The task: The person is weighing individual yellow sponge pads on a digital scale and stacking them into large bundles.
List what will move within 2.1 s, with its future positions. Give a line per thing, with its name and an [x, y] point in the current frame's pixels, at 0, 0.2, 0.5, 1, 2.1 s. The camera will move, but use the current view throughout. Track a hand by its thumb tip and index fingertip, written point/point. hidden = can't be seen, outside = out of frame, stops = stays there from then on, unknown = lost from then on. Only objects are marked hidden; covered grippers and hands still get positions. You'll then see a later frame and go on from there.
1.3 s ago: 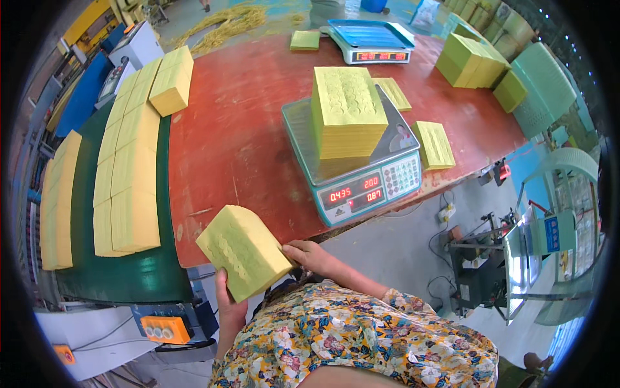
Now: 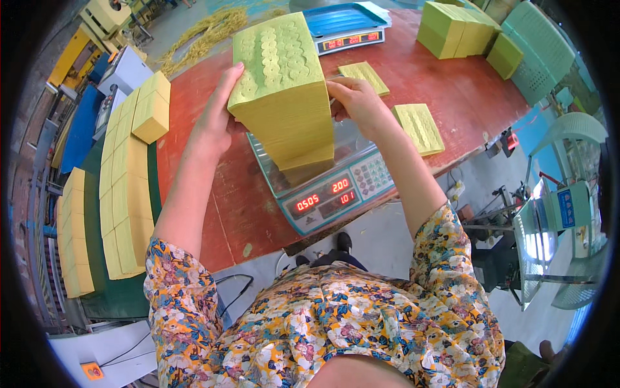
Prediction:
stack of yellow embossed pads: [279, 82] [281, 85] [283, 79] [294, 68] [302, 103]
stack of yellow embossed pads: [298, 147] [298, 147] [300, 144] [315, 117] [314, 145]
left hand: [237, 63]/[260, 77] [233, 65]/[258, 78] [234, 92]/[253, 87] [267, 94]/[272, 88] [285, 286]/[296, 273]
right hand: [325, 83]/[316, 92] [325, 87]/[318, 94] [334, 86]/[324, 84] [334, 67]/[316, 69] [376, 267]/[366, 262]

